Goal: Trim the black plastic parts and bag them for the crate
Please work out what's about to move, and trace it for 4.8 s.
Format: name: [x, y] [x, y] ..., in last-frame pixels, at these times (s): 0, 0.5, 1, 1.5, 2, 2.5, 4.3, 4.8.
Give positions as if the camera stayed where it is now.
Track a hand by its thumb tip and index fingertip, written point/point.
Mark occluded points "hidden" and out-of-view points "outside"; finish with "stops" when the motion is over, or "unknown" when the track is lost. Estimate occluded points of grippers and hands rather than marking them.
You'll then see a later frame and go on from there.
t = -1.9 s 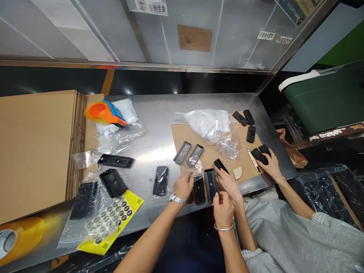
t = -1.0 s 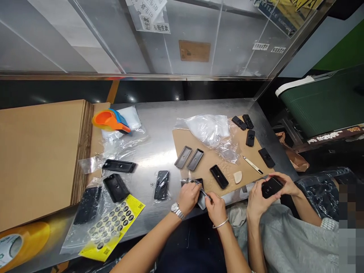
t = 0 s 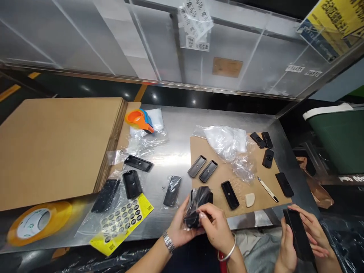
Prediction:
black plastic shell: [197, 208] [152, 174] [151, 185] [133, 231] outside outside hidden hidden
clear plastic bag: [197, 206] [152, 174] [151, 185] [133, 231] outside outside hidden hidden
bagged black plastic shell: [172, 191] [172, 191] [171, 185] [172, 232] [169, 266] outside hidden hidden
left hand: [191, 195]/[202, 205] [162, 175]/[158, 173] [159, 184]/[157, 184] [142, 228]/[146, 228] outside/[135, 272] outside outside unknown
right hand: [202, 214]/[196, 215] [192, 201]/[189, 202] [161, 186]/[176, 176] [170, 222]/[151, 234] outside/[149, 261] outside outside outside/[231, 272]

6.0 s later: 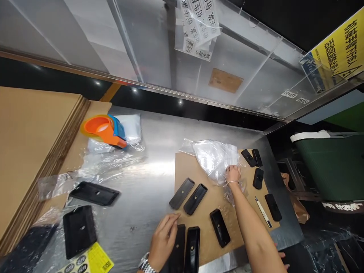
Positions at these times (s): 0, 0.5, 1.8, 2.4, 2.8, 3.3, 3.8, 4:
black plastic shell: [192, 249] [192, 249] [192, 249] [192, 249] [193, 250] outside [170, 261] [156, 266]
clear plastic bag: hidden [233, 186] [200, 238] [175, 245] [160, 221] [163, 225] [149, 227] [141, 241]
left hand: [176, 223]/[182, 214] [206, 201]/[208, 197] [189, 260]/[187, 261] [160, 263]/[169, 253] [155, 240]/[161, 231] [165, 240]/[168, 230] [154, 261]/[162, 247] [151, 262]/[160, 248]
right hand: [227, 166]/[230, 164] [237, 178]/[238, 175] [189, 266]/outside outside/[184, 267] [197, 269]/[198, 268] outside [178, 265]/[175, 268] outside/[160, 268]

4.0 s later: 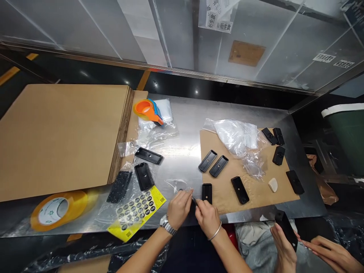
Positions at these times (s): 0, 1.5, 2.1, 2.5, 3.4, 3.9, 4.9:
black plastic shell: [193, 203] hidden [176, 180] stops
black plastic shell: [207, 194] [207, 194] [207, 194] [207, 194] [207, 194] [207, 199] [205, 208]
clear plastic bag: [181, 189] hidden [176, 180] stops
clear plastic bag: hidden [250, 156] [227, 167] [212, 183] [207, 199] [196, 183] [196, 193]
right hand: [198, 208]/[196, 203] [251, 144]/[253, 143] [221, 179]/[217, 180] [225, 184]/[227, 177] [210, 200]/[214, 205] [211, 202]/[212, 203] [211, 212]/[211, 205]

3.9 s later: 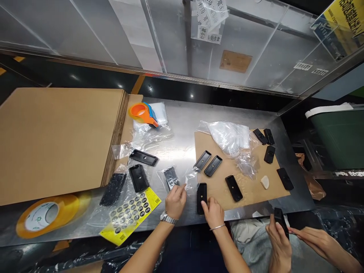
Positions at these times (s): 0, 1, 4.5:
black plastic shell: [202, 197] [200, 207] hidden
clear plastic bag: [191, 182] [191, 192] hidden
left hand: [184, 190]/[187, 185] [193, 202]/[195, 194] unknown
right hand: [206, 200]/[207, 201] [206, 210]/[206, 204] outside

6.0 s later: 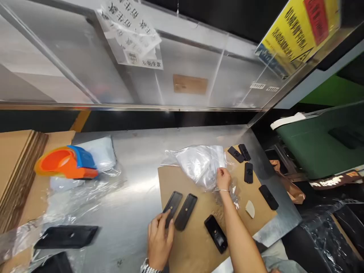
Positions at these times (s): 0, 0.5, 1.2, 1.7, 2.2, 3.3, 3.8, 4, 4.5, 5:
black plastic shell: [186, 212] [186, 212] [183, 223] [181, 225] [181, 225] [181, 225] [181, 225] [181, 225] [183, 253] [180, 250]
black plastic shell: [171, 208] [170, 205] [164, 220] [165, 225] stops
clear plastic bag: hidden hidden hidden hidden [217, 183] [186, 224] [171, 225] [165, 224] [166, 219] [165, 224]
left hand: [173, 221]/[172, 211] [169, 208]/[166, 200] [160, 226]/[161, 222] [153, 235]/[152, 228] [179, 207]/[182, 204] [172, 231]/[172, 229] [166, 239]/[167, 227] [158, 233]/[164, 222] [162, 227]/[166, 221] [166, 239]/[170, 237]
right hand: [220, 169]/[217, 170] [194, 211]/[192, 214] [190, 229]/[191, 233] [214, 166]/[216, 166] [214, 181]/[212, 181] [178, 238]/[183, 240] [174, 236]/[174, 242] [179, 234]/[180, 230] [188, 256]/[185, 259] [189, 256]/[186, 263]

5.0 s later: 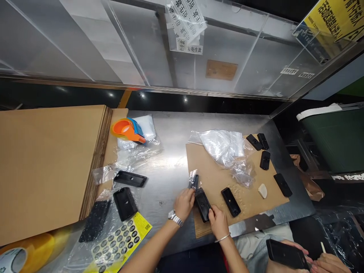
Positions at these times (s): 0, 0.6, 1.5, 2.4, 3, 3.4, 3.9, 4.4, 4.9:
black plastic shell: [203, 205] [200, 197] [171, 194] stops
clear plastic bag: [195, 183] [201, 196] [171, 194] stops
clear plastic bag: hidden hidden [237, 167] [220, 166] [198, 194] [193, 196] [194, 195] [190, 193] [170, 187]
left hand: [194, 194]/[197, 194] [208, 207]/[211, 207] [169, 197]/[167, 194] [215, 173]/[217, 172] [194, 187]/[191, 190] [192, 204]/[191, 209] [184, 206]/[185, 198] [180, 206]/[185, 201] [163, 192]/[164, 190]
right hand: [210, 209]/[207, 214] [211, 202]/[210, 202] [235, 154]/[237, 152] [216, 179]/[214, 182] [210, 189]/[209, 194] [190, 211]/[193, 214] [191, 207]/[188, 210] [188, 206]/[185, 208] [194, 195]/[196, 195]

